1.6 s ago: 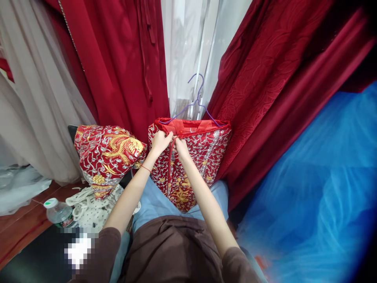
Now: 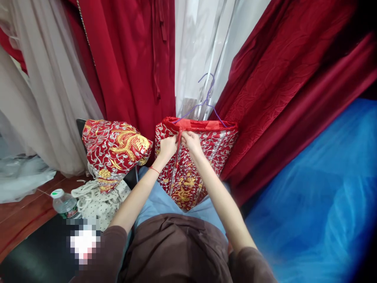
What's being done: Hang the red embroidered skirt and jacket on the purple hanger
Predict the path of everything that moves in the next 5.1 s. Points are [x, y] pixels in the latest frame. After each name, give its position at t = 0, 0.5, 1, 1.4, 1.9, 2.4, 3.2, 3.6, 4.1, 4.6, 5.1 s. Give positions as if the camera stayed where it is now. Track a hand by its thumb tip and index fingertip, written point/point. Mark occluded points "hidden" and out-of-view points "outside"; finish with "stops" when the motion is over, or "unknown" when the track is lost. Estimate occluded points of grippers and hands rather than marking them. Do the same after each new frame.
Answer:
left hand: [178, 139]/[176, 139] [176, 137]/[178, 137] [175, 129]/[173, 133] [178, 126]/[174, 131] [178, 132]/[173, 136] [175, 128]/[175, 131] [179, 132]/[178, 143] [177, 132]/[176, 137] [179, 131]/[179, 137] [165, 121]/[169, 125] [169, 112]/[167, 109]
right hand: [178, 133]/[182, 139] [176, 135]/[176, 137] [173, 133]/[174, 136] [188, 135]/[185, 134] [177, 128]/[174, 127] [176, 139]/[174, 137] [181, 135]/[185, 131] [188, 143]/[193, 145] [171, 133]/[174, 131] [194, 122]/[192, 128] [188, 118]/[181, 120]

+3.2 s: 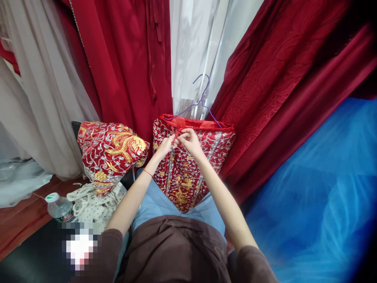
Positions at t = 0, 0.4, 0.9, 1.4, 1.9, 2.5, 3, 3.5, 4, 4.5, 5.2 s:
red embroidered skirt: [190, 162] [191, 162] [192, 161] [191, 163] [198, 160] [198, 160] [197, 161] [194, 161] [191, 163] [186, 161] [186, 161]
red and gold embroidered jacket: [111, 153] [111, 153] [111, 153] [111, 153] [111, 153] [111, 153] [111, 153] [111, 153] [111, 153] [106, 154] [143, 139]
left hand: [177, 133]/[175, 144] [175, 133]/[173, 138] [176, 132]/[176, 138] [163, 122]/[167, 126] [166, 113]/[165, 110] [181, 123]/[178, 126] [180, 124]/[176, 128] [164, 122]/[163, 123] [161, 128]/[158, 129] [133, 122]/[136, 125] [131, 116]/[135, 99]
right hand: [178, 136]/[183, 132] [186, 144]/[191, 146] [169, 135]/[171, 132] [192, 123]/[189, 129] [185, 119]/[179, 121] [181, 120]/[177, 119] [177, 122]/[175, 122] [192, 125]/[189, 124] [191, 127]/[190, 124] [130, 158]/[114, 157] [158, 112]/[157, 119]

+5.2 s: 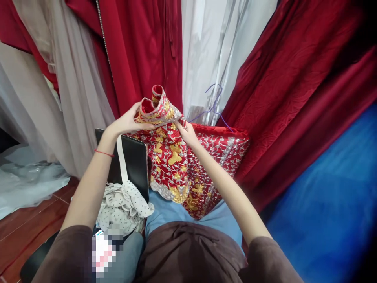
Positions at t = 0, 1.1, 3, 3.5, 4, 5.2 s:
red embroidered skirt: [209, 167] [207, 168] [201, 170] stops
red and gold embroidered jacket: [165, 145] [166, 127] [202, 123] [203, 124] [206, 122] [203, 120]
left hand: [153, 125]/[154, 109] [177, 107]/[174, 103] [206, 120]/[198, 128] [199, 124]/[192, 126] [200, 108]/[202, 109] [186, 118]/[189, 118]
right hand: [174, 120]/[173, 126] [195, 122]/[194, 123] [206, 122]/[206, 120] [208, 120]/[210, 121] [210, 119]/[220, 123] [209, 119]/[214, 115]

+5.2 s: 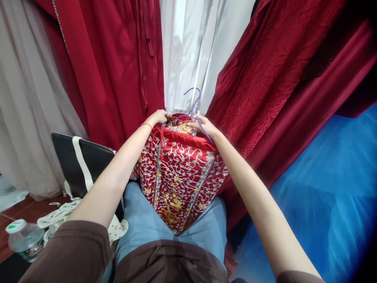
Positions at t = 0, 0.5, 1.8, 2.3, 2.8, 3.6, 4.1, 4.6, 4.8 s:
red and gold embroidered jacket: [180, 126] [148, 111] [141, 118] [150, 120] [145, 137] [177, 126] [178, 126] [181, 122] [181, 120]
left hand: [166, 122]/[169, 122] [149, 87]/[143, 80] [129, 96]/[133, 96] [146, 99]/[147, 94] [177, 122]/[174, 123] [185, 117]/[181, 124] [160, 126]/[157, 131] unknown
right hand: [187, 125]/[193, 121] [191, 118]/[200, 124] [173, 106]/[169, 106] [177, 112]/[175, 109] [189, 115]/[184, 114] [191, 135]/[194, 138] [201, 122]/[198, 129] [205, 120]/[213, 128] [212, 122]/[222, 125]

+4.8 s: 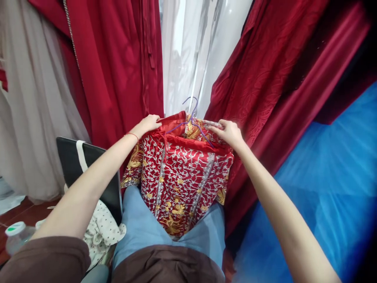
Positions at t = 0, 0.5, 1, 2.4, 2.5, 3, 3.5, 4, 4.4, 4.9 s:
red and gold embroidered jacket: [180, 126] [179, 128] [181, 130] [173, 151] [171, 151] [160, 155] [166, 149] [168, 156] [166, 155] [163, 150]
left hand: [160, 125]/[159, 123] [146, 120]/[144, 121] [144, 126]/[141, 127] [160, 143]/[158, 134] [151, 140]/[152, 138] [147, 145]/[144, 145] [172, 146]/[168, 146] [203, 130]/[207, 128] [205, 135]/[203, 135] [210, 128]/[202, 132]
right hand: [208, 127]/[218, 131] [201, 132]/[207, 134] [205, 132]/[211, 134] [227, 141]/[235, 147] [224, 142]/[232, 149] [227, 147]/[232, 150] [225, 146]/[230, 153] [226, 145]/[237, 156] [226, 136]/[231, 142] [197, 141]/[204, 140]

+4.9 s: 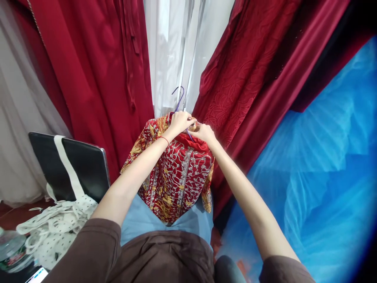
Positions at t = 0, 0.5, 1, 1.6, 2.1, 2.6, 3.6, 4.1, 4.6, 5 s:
red and gold embroidered jacket: [152, 141] [152, 142] [150, 140] [154, 143] [153, 142] [153, 143] [155, 147] [157, 147] [154, 145] [159, 150]
left hand: [198, 118]/[190, 122] [196, 137]/[191, 126] [195, 136]/[190, 130] [186, 129]/[190, 129] [185, 124]/[185, 122] [187, 124]/[186, 122] [176, 164]/[180, 163] [194, 175]/[196, 165] [185, 170]/[188, 162] [192, 200]/[193, 191]
right hand: [186, 131]/[192, 130] [214, 131]/[212, 128] [229, 158]/[226, 153] [207, 183]/[210, 179] [219, 186]/[216, 185] [209, 180]/[213, 182] [225, 187]/[220, 190] [225, 184]/[220, 188] [230, 184]/[226, 193] [196, 193]/[194, 187]

